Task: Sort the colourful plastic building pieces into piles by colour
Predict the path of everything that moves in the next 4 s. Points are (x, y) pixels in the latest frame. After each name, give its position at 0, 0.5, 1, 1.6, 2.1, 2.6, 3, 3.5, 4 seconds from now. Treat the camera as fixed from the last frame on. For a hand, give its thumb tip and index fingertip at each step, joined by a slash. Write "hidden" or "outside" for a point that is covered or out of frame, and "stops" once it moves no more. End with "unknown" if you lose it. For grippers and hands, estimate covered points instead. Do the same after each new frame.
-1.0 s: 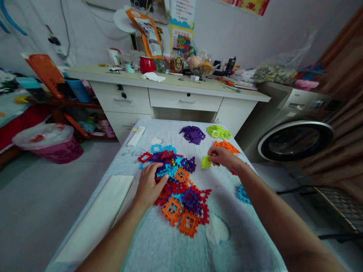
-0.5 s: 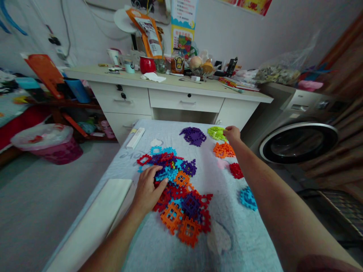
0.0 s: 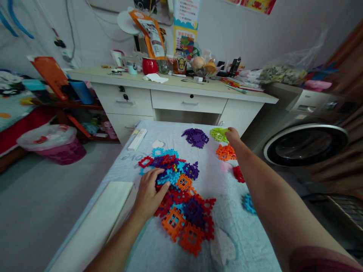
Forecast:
red square frame piece: hidden hidden hidden hidden hidden (220, 166) (252, 173) (253, 174) hidden
right hand: (226, 134)/(227, 129) (228, 138)/(226, 132) (223, 140)/(220, 135) (190, 155)/(185, 152) (187, 166)/(182, 166) (225, 164)/(222, 162) (258, 172)/(256, 170) (261, 173)/(257, 169) (247, 174)/(239, 169)

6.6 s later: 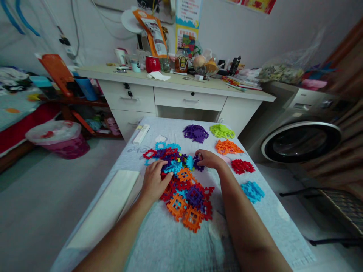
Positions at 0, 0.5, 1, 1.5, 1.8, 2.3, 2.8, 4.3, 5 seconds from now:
purple square piece: (199, 161) (204, 155) (198, 138) (192, 134) hidden hidden hidden hidden hidden
heap of mixed-colour pieces: (181, 182) (181, 182) (181, 182) (181, 182) (181, 182) (181, 182) (179, 176) (180, 168) (183, 171)
left hand: (170, 172)/(168, 163) (172, 173)/(171, 164) (170, 171)/(169, 164) (171, 172)/(170, 165) (171, 172)/(170, 165) (174, 177)/(172, 167) (177, 180)/(172, 166) (181, 182)/(178, 167) (179, 181)/(178, 168)
right hand: (199, 165)/(196, 157) (204, 151)/(203, 151) (200, 138)/(197, 134) (194, 135)/(191, 128) (200, 139)/(197, 133) (193, 218)/(193, 173) (188, 214)/(191, 177) (208, 179)/(206, 179) (215, 175)/(213, 175)

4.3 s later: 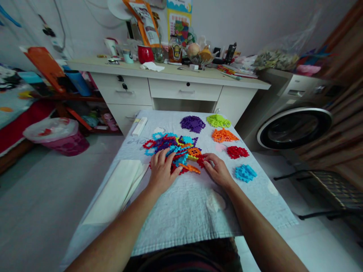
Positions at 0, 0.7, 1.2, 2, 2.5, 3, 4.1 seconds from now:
red plastic piece: (201, 160) (206, 160) (235, 147) (230, 152) hidden hidden hidden
red plastic piece: hidden hidden (205, 162) (205, 162) (205, 162) (210, 165) (245, 153)
left hand: (180, 166)/(177, 153) (178, 165)/(176, 154) (177, 165)/(175, 155) (175, 164)/(173, 155) (172, 163)/(170, 155) stops
right hand: (205, 162)/(203, 163) (211, 158)/(209, 159) (240, 148)/(237, 146) (233, 155)/(228, 152) (210, 165)/(205, 161) (217, 162)/(213, 162) (250, 155)/(247, 152)

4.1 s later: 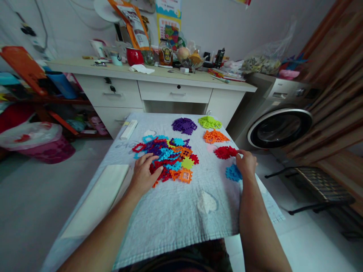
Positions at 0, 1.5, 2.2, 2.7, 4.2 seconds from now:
red plastic piece: (194, 159) (194, 159) (194, 159) (194, 159) (223, 152)
right hand: (239, 155)/(236, 152) (224, 178)/(228, 165) (221, 172)/(224, 159) (197, 166)/(192, 156) (226, 155)/(227, 149)

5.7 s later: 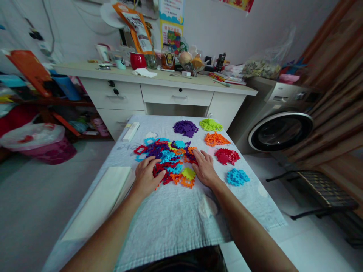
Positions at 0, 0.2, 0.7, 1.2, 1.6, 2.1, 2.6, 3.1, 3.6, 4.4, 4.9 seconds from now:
orange square frame piece: hidden hidden (194, 158) (209, 139) (209, 138) hidden hidden hidden hidden hidden hidden
small purple square piece: hidden hidden (193, 155) (212, 139) (211, 137) (199, 132) (188, 130) hidden hidden hidden hidden
right hand: (194, 164)/(192, 152) (194, 164)/(190, 154) (195, 164)/(191, 162) (216, 138)/(215, 138) (215, 136)/(215, 137) (201, 132)/(203, 132) (189, 126)/(190, 124) (199, 146)/(198, 146) (200, 151)/(200, 147) unknown

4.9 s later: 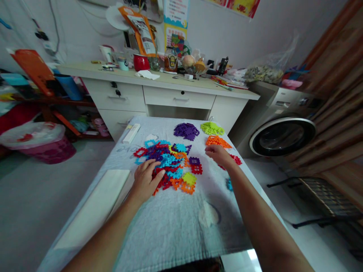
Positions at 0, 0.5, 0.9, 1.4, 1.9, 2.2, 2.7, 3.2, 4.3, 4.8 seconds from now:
small purple square piece: (195, 161) (193, 162) (197, 159) (201, 145) (198, 130) (192, 135) hidden hidden hidden hidden
purple triangular piece: (188, 148) (188, 148) (188, 148) (188, 148) (188, 148) (188, 148) (189, 147) (194, 148) (191, 132) hidden
right hand: (207, 153)/(206, 152) (196, 164)/(196, 159) (200, 159)/(201, 157) (205, 145)/(204, 144) (202, 132)/(202, 132) (196, 136)/(196, 134) (191, 148)/(190, 144) (191, 152)/(192, 149) (192, 129)/(194, 131) (190, 140)/(189, 138)

